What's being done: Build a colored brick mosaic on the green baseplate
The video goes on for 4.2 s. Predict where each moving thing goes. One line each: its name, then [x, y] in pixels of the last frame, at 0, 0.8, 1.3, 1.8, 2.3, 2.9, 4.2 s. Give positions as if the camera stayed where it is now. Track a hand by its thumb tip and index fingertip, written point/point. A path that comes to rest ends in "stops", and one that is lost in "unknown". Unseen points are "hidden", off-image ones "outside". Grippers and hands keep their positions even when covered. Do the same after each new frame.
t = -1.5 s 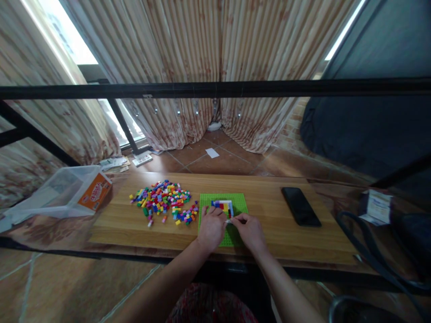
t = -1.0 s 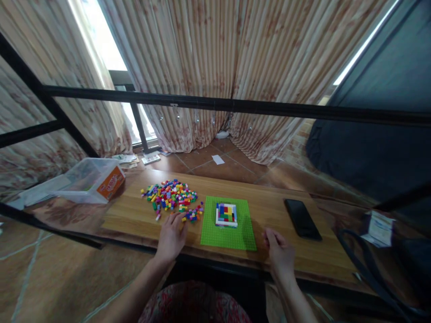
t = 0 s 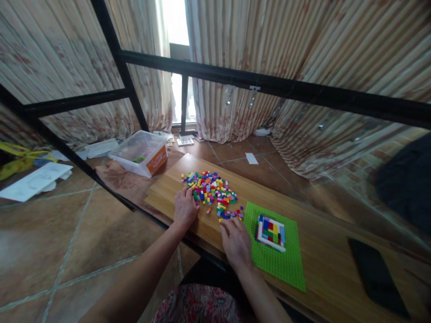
small yellow brick: [221, 221] [288, 251] [286, 243] stops
right hand: [224, 227]/[220, 225] [287, 255]/[285, 253] [287, 242]/[285, 241] [286, 242]/[284, 244] [288, 243]/[284, 245] [289, 246]/[286, 247] [286, 247]/[287, 247]

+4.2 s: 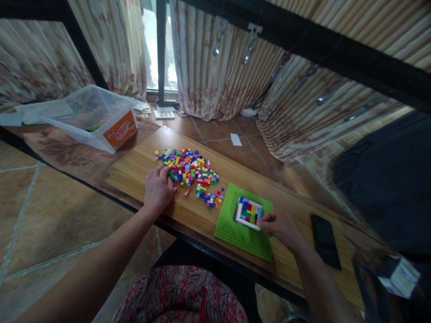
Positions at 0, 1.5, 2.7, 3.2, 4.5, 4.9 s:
small yellow brick: [259, 223] [279, 231] [272, 225] [277, 224] stops
right hand: [260, 225]/[260, 225] [257, 221]/[257, 226] [255, 220]/[252, 223] [263, 218]/[257, 222] [226, 197]/[219, 194] [221, 191]/[217, 194]

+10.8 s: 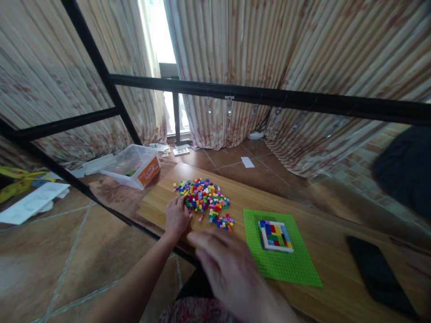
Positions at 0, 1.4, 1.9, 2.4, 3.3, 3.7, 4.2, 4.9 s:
long red brick: hidden [221, 213] [219, 227] [225, 228] [187, 214] [186, 214] hidden hidden
small pink brick: hidden [227, 217] [217, 221] [227, 223] hidden hidden hidden hidden
long dark green brick: hidden hidden hidden hidden hidden hidden [205, 206] [213, 218]
left hand: [185, 206]/[187, 196] [188, 205]/[186, 197] [221, 224]/[222, 230] [229, 232]/[230, 242] [191, 216]/[190, 226] [190, 214]/[188, 216] [188, 205]/[188, 205] [215, 216]/[212, 225]

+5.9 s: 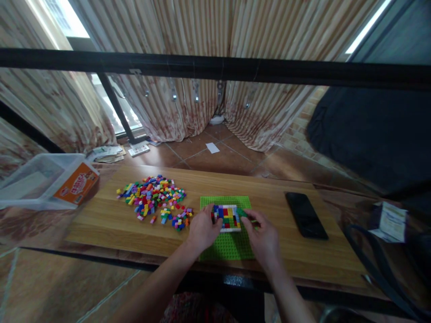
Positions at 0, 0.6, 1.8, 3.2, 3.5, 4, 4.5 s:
long red brick: hidden hidden [202, 226] [227, 213] [225, 212] [228, 221] [230, 219]
long dark green brick: [241, 214] [233, 212] stops
left hand: [219, 219]/[213, 206] [225, 221]/[228, 215] [207, 231]/[206, 220] [223, 213]/[229, 209] [222, 212]/[227, 213] [224, 221]/[229, 223] [228, 220]/[229, 222]
right hand: [244, 218]/[243, 213] [236, 215]/[238, 213] [237, 208]/[238, 206] [265, 227]/[261, 225] stops

